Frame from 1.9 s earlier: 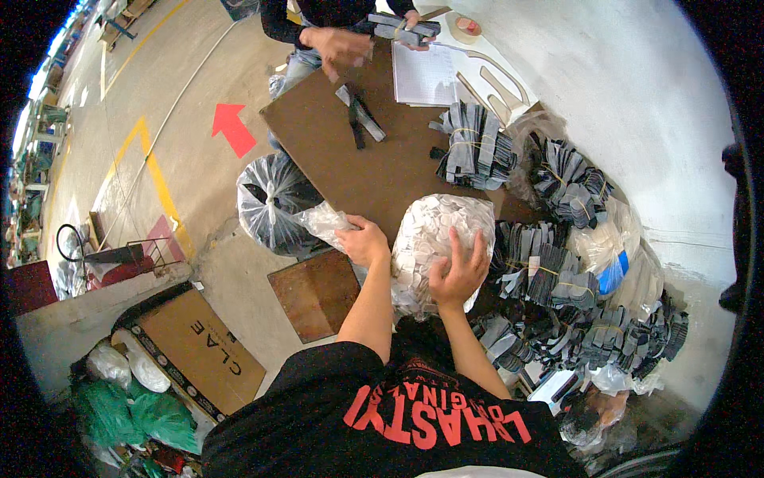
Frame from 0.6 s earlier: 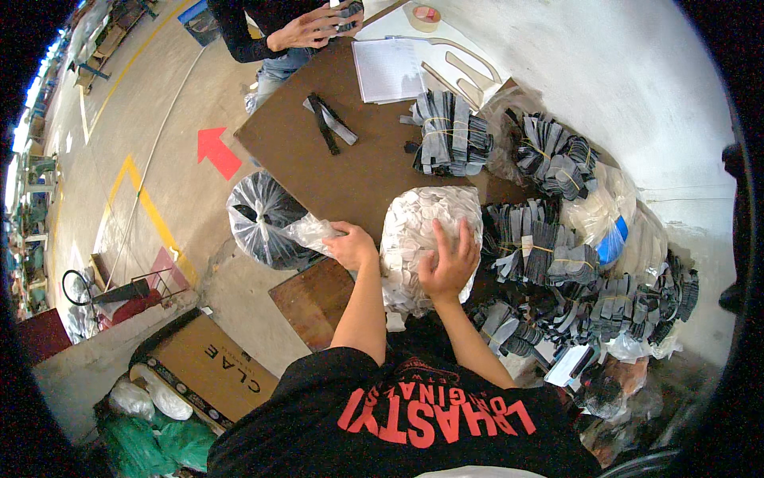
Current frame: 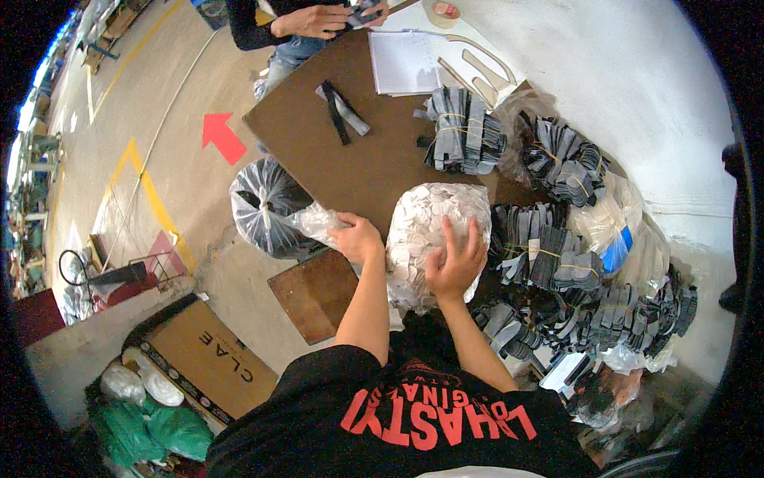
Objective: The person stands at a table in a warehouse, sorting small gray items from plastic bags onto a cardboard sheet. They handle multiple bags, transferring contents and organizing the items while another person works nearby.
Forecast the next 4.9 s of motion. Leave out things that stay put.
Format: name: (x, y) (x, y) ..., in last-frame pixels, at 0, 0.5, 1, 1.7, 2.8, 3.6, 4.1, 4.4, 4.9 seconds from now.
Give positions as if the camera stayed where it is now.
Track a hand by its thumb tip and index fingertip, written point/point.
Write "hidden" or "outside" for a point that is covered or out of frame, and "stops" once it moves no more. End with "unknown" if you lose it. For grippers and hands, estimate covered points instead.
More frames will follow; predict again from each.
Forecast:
empty clear plastic bag: (318, 223) (327, 216) (380, 285) (402, 292) (368, 259) stops
tied clear bag of black pieces: (275, 208) (275, 208) (275, 208) (275, 208) (275, 208) (278, 214) (268, 231) (272, 237) (271, 247)
left hand: (340, 214)/(336, 231) (341, 207)/(337, 220) (377, 314)/(374, 306) (430, 319)/(424, 303) (290, 245)/(282, 232) (278, 235)/(275, 233) (260, 271)/(255, 269) (264, 278)/(259, 277) (270, 296)/(264, 296)
right hand: (438, 250)/(447, 218) (444, 243)/(451, 212) (440, 233)/(448, 207) (443, 230)/(451, 204) (461, 246)/(461, 216) (469, 245)/(484, 216) (474, 246)/(490, 218) stops

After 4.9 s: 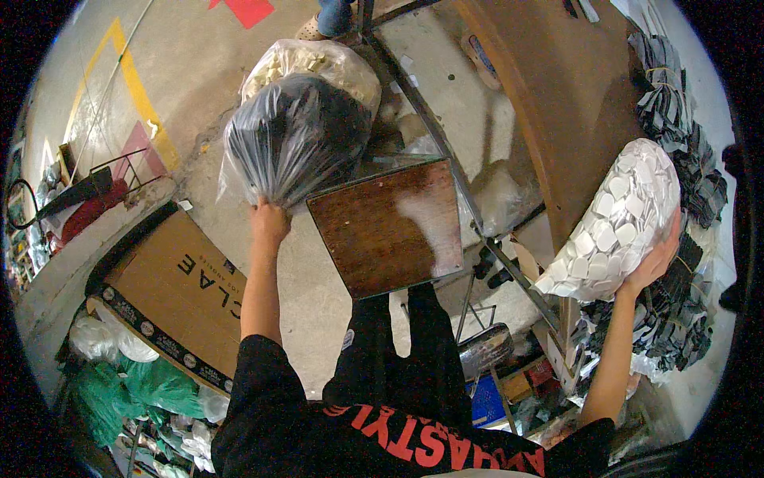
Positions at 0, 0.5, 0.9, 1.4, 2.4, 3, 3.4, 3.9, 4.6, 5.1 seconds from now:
tied clear bag of black pieces: (295, 140) (296, 224) (296, 294) (298, 372) (314, 225) stops
clear bag of white oval pieces: (615, 222) (616, 221) (613, 216) (603, 207) (609, 246) (605, 248) (606, 245) (610, 245) (609, 246) (606, 241)
left hand: (286, 213)/(277, 212) (300, 262)/(291, 265) (293, 329)/(290, 344) (270, 439)/(279, 453) (249, 249)/(250, 244) (251, 246)/(263, 233) (254, 246)/(262, 231) (252, 243)/(259, 230) (254, 247)/(267, 228) (251, 244)/(260, 228)
right hand: (665, 240)/(677, 210) (666, 235)/(678, 206) (662, 226)/(675, 199) (649, 210)/(670, 190) (655, 234)/(676, 216) stops

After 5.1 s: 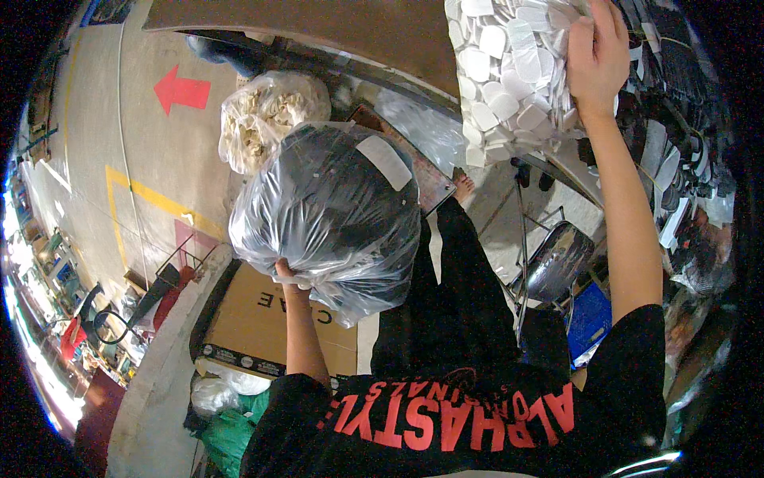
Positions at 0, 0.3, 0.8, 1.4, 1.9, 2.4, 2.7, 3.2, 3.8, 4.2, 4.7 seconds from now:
tied clear bag of black pieces: (327, 217) (328, 216) (328, 214) (329, 214) (325, 213) (327, 213) (327, 208) (327, 209) (329, 207) (329, 212) (308, 200)
clear bag of white oval pieces: (525, 69) (525, 70) (525, 67) (527, 49) (527, 49) (530, 42) (533, 40) (534, 40) (538, 39) (534, 30) (533, 24)
left hand: (279, 256)/(286, 241) (277, 256)/(284, 240) (278, 254)/(287, 240) (280, 244)/(290, 232) (278, 245)/(288, 232) (279, 241)/(291, 228) (278, 236)/(291, 221) (278, 236)/(288, 222) (288, 230)/(301, 238) (314, 226)/(286, 237) (311, 79)/(342, 90)
right hand: (589, 21)/outside (592, 22)/outside (591, 21)/outside (578, 17)/outside (582, 23)/outside (564, 22)/outside (562, 23)/outside (561, 24)/outside (563, 26)/outside (548, 38)/outside (546, 50)/outside

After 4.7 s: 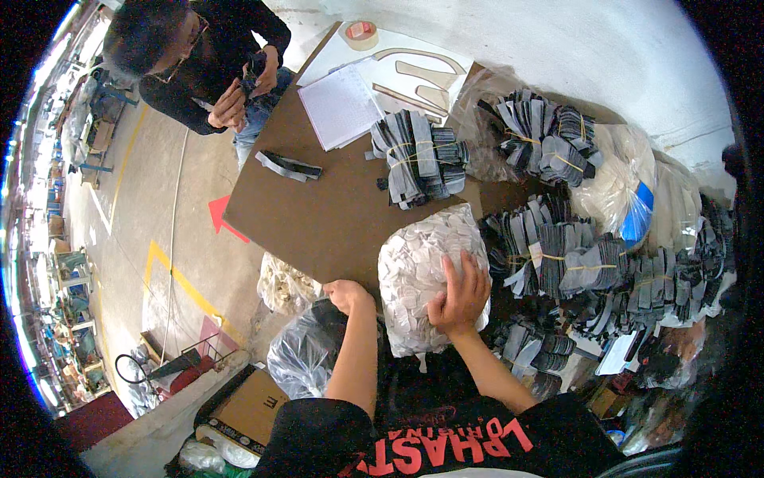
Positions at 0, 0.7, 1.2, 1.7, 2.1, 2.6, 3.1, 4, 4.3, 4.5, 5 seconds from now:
tied clear bag of black pieces: (314, 350) (314, 350) (314, 350) (314, 350) (314, 350) (331, 358) stops
clear bag of white oval pieces: (432, 280) (433, 275) (433, 275) (432, 276) (430, 281) (423, 293) (423, 302) (435, 303) (439, 301) stops
left hand: (322, 288)/(342, 289) (324, 296)/(346, 300) (323, 296)/(347, 299) (324, 294)/(347, 296) (323, 284)/(339, 283) (319, 336)/(286, 325) (295, 339)/(278, 324) (286, 338)/(276, 324) stops
right hand: (440, 293)/(449, 256) (443, 298)/(452, 266) (442, 297)/(452, 266) (442, 296)/(452, 264) (443, 291)/(451, 255) (446, 280)/(446, 252) (458, 281)/(462, 255) (472, 276)/(481, 254) (477, 274)/(492, 253) stops

